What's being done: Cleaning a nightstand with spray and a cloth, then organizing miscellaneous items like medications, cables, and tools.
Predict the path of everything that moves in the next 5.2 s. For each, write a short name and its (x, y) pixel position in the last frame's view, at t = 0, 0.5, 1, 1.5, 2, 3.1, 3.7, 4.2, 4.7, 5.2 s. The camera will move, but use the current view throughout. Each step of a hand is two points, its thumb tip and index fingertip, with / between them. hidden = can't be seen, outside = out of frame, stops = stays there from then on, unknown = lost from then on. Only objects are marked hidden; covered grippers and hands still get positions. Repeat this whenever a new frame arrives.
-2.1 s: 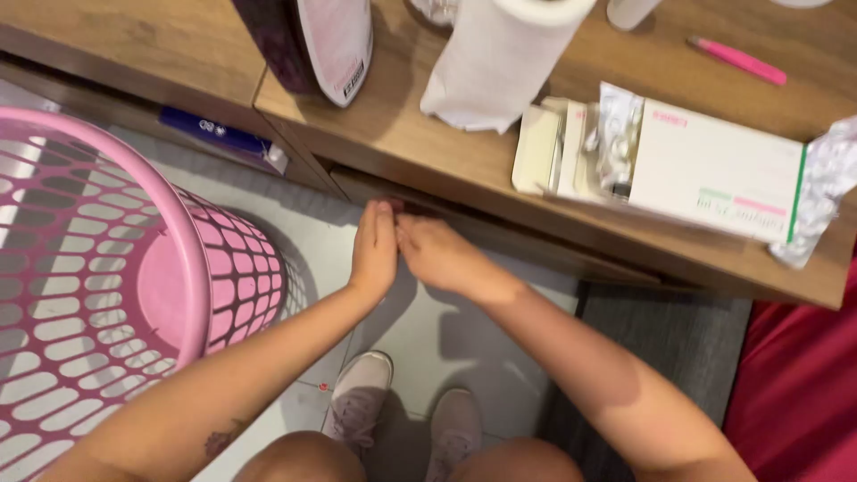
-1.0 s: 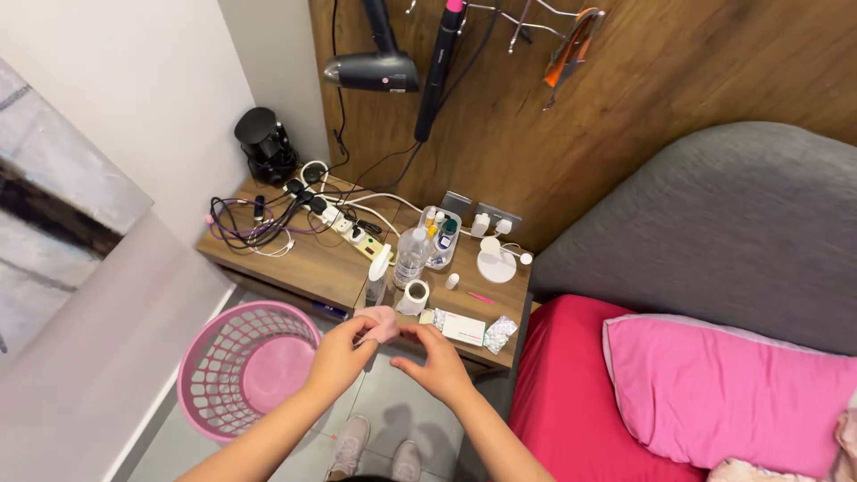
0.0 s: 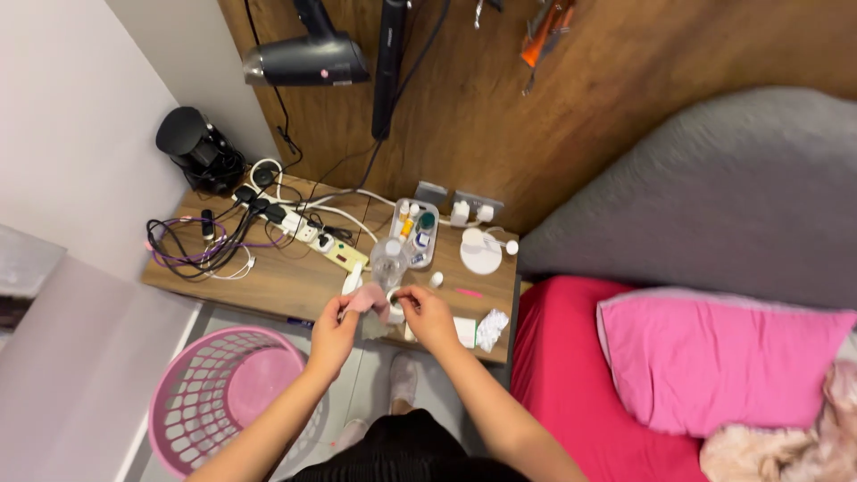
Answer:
pink and grey cloth: (371, 305) (364, 275) (419, 268) (561, 299) (582, 302) (432, 344) (310, 474) (365, 412) (429, 371) (512, 347)
clear plastic water bottle: (390, 264) (378, 245) (455, 248) (604, 282) (652, 267) (645, 286) stops
silver foil blister pack: (491, 328) (491, 328) (491, 328) (491, 328) hidden (506, 327) (336, 437) (260, 403) stops
white medicine box: (461, 332) (461, 332) (461, 332) (461, 332) (461, 332) (461, 332) (461, 332) (461, 332) (467, 332) (586, 348)
left hand: (354, 310)/(358, 302) (351, 289)/(352, 283) (410, 270)/(415, 266) (552, 299)/(551, 296) (575, 300)/(574, 297) (418, 351)/(428, 346) outside (358, 427)/(362, 420) (421, 377)/(422, 382) (494, 354)/(492, 358)
right hand: (402, 301)/(399, 294) (375, 256)/(371, 240) (470, 242)/(475, 229) (634, 272)/(642, 261) (674, 256)/(687, 240) (510, 297)/(512, 291) (312, 407)/(314, 403) (398, 376)/(398, 357) (463, 352)/(460, 311) (566, 362)/(609, 350)

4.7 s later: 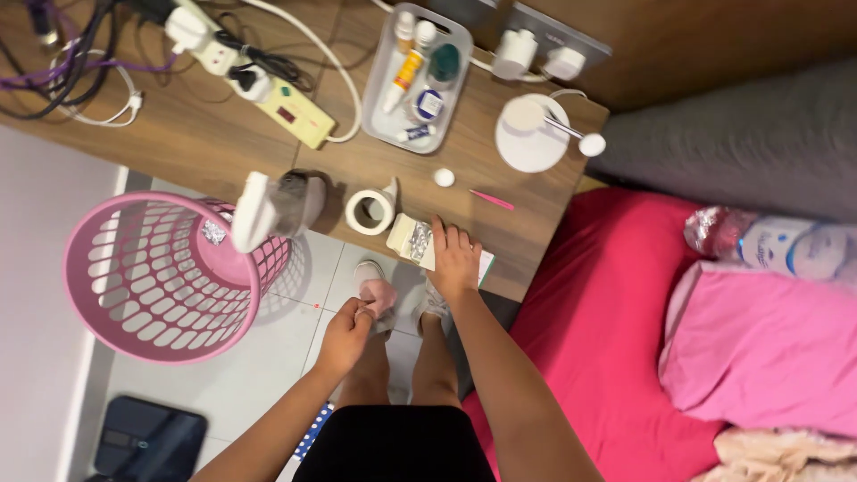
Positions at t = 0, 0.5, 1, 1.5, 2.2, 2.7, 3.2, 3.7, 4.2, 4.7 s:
pink and grey cloth: (379, 300) (501, 273) (394, 316) (412, 287) (502, 289) (389, 265) (357, 255) (348, 260) (357, 266) (435, 346)
white medicine box: (442, 252) (596, 280) (601, 332) stops
toilet paper roll: (371, 210) (371, 210) (355, 223) (513, 249) (625, 324) stops
pink tweezers: (493, 199) (493, 199) (493, 199) (493, 199) (493, 199) (455, 199) (355, 198) (310, 137) (370, 194) (536, 368)
small white bottle: (443, 177) (443, 177) (443, 177) (443, 177) (443, 177) (443, 177) (357, 179) (335, 115) (364, 166) (525, 334)
clear plastic tray of medications: (416, 80) (416, 80) (416, 80) (416, 80) (416, 80) (416, 80) (416, 80) (416, 80) (373, 143) (550, 330)
left hand: (366, 311)/(369, 311) (475, 285)/(471, 285) (384, 310)/(389, 314) (399, 309)/(402, 314) (487, 289)/(486, 295) (369, 281)/(378, 281) (338, 275)/(349, 270) (331, 279)/(343, 276) (335, 280)/(347, 280) (423, 353)/(426, 358)
right hand: (432, 267)/(437, 214) (565, 288)/(625, 283) (381, 267)/(368, 246) (523, 269)/(530, 265) (581, 295)/(588, 283) (464, 207)/(461, 198) (358, 190)/(352, 175) (328, 153)/(323, 128) (393, 211)/(384, 206) (511, 385)/(512, 379)

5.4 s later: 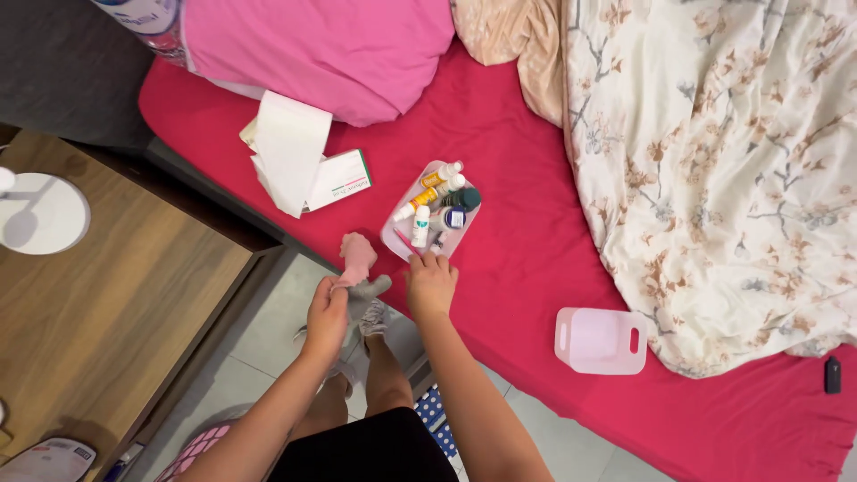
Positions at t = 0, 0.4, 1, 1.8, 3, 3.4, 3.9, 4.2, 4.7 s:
pink and grey cloth: (359, 268) (213, 371) outside outside outside outside outside outside outside
clear plastic tray of medications: (433, 214) (419, 230) stops
spray bottle with white trigger: (47, 463) (47, 463) (20, 449) (151, 338) (228, 337) (195, 333) outside outside outside
left hand: (343, 286)/(351, 287) (211, 402)/(224, 391) outside outside outside outside outside outside outside
right hand: (410, 269)/(410, 259) (238, 396)/(223, 386) outside outside (94, 415)/(100, 380) (45, 406)/(50, 364) outside outside outside

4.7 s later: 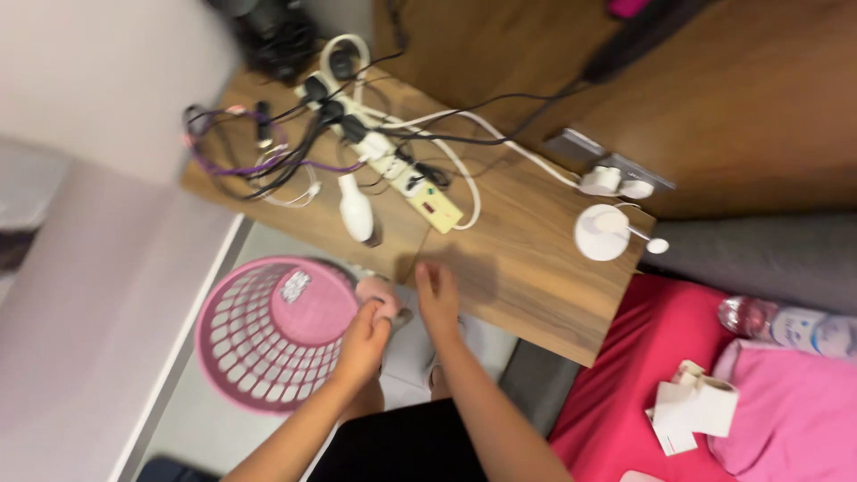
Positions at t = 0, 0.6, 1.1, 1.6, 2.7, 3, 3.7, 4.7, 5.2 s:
pink and grey cloth: (382, 300) (524, 238) (447, 270) (462, 218) (500, 227) (455, 242) (542, 293) (603, 307) (627, 247)
white charging stand: (603, 232) (603, 232) (603, 232) (603, 232) (603, 232) (603, 232) (603, 232) (606, 242) (576, 241)
left hand: (379, 315)/(384, 306) (442, 231)/(451, 209) (442, 197)/(452, 185) (442, 190)/(452, 179) (433, 203)/(447, 178) (428, 252)/(439, 224) (504, 277)/(520, 250) (607, 239)/(621, 231) (577, 236)/(586, 235)
right hand: (420, 269)/(423, 266) (495, 258)/(519, 231) (430, 286)/(423, 260) (440, 238)/(434, 215) (465, 234)/(481, 206) (432, 264)/(428, 243) (507, 274)/(531, 261) (568, 310)/(594, 295) (589, 239)/(617, 221)

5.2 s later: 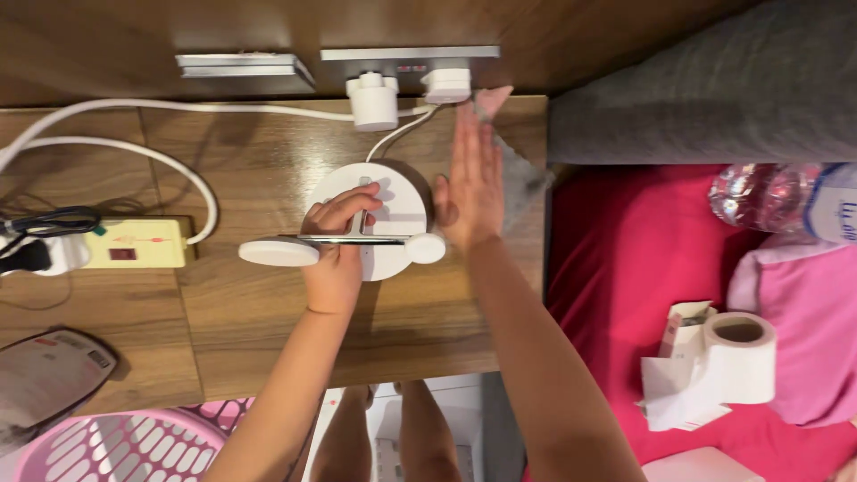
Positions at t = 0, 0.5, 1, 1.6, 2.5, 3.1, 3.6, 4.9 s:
pink and grey cloth: (502, 161) (292, 132) (497, 180) (473, 276) (363, 198) (398, 234) (426, 177) (465, 198)
white charging stand: (366, 222) (309, 224) (371, 218) (420, 173) stops
left hand: (358, 214)/(374, 205) (323, 224)/(344, 200) (368, 221)/(386, 197) (390, 242)/(394, 202) (356, 312)/(368, 291) (377, 266)/(370, 246) (377, 258)/(371, 199) (419, 223)/(393, 179)
right hand: (438, 176)/(465, 124) (351, 151)/(306, 122) (471, 203)/(479, 151) (472, 290)/(476, 251) (392, 217)/(370, 184) (411, 257)/(388, 222) (378, 172)/(380, 141) (430, 194)/(438, 152)

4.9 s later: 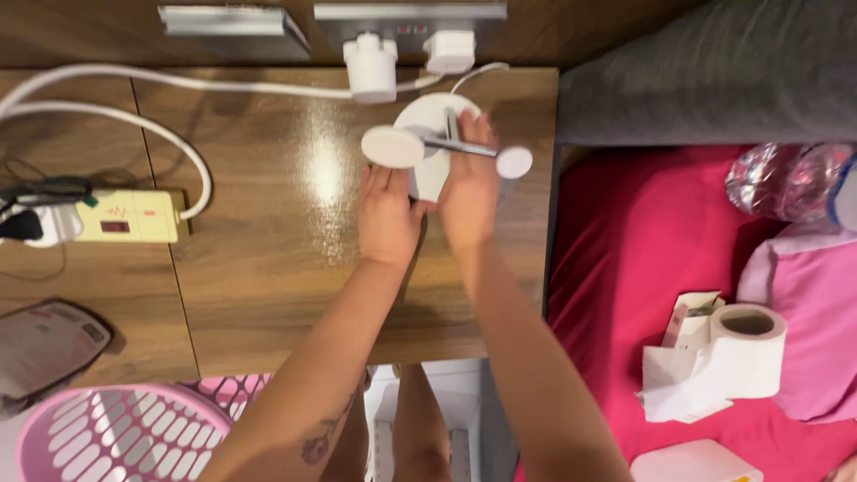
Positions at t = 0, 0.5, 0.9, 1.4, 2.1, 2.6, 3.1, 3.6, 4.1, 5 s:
pink and grey cloth: (482, 174) (473, 183) (449, 228) (382, 111) (420, 197) (466, 161) (436, 210) (433, 186) (415, 146) (474, 203)
white charging stand: (442, 147) (449, 151) (449, 151) (449, 151) (416, 175) (425, 164) stops
left hand: (432, 200)/(406, 152) (420, 203)/(403, 157) (400, 208)/(401, 157) (392, 260)/(393, 206) (416, 230)/(395, 188) (425, 217)/(391, 148) (404, 229)/(370, 175) (393, 234)/(386, 189) (387, 231)/(385, 188) (378, 230)/(387, 183)
right hand: (445, 169)/(455, 123) (433, 167)/(445, 132) (430, 251)/(408, 224) (399, 139)/(355, 86) (437, 208)/(449, 184) (446, 161)/(437, 121) (418, 213)/(416, 191) (390, 185)/(393, 148) (381, 165)/(392, 118) (447, 207)/(432, 168)

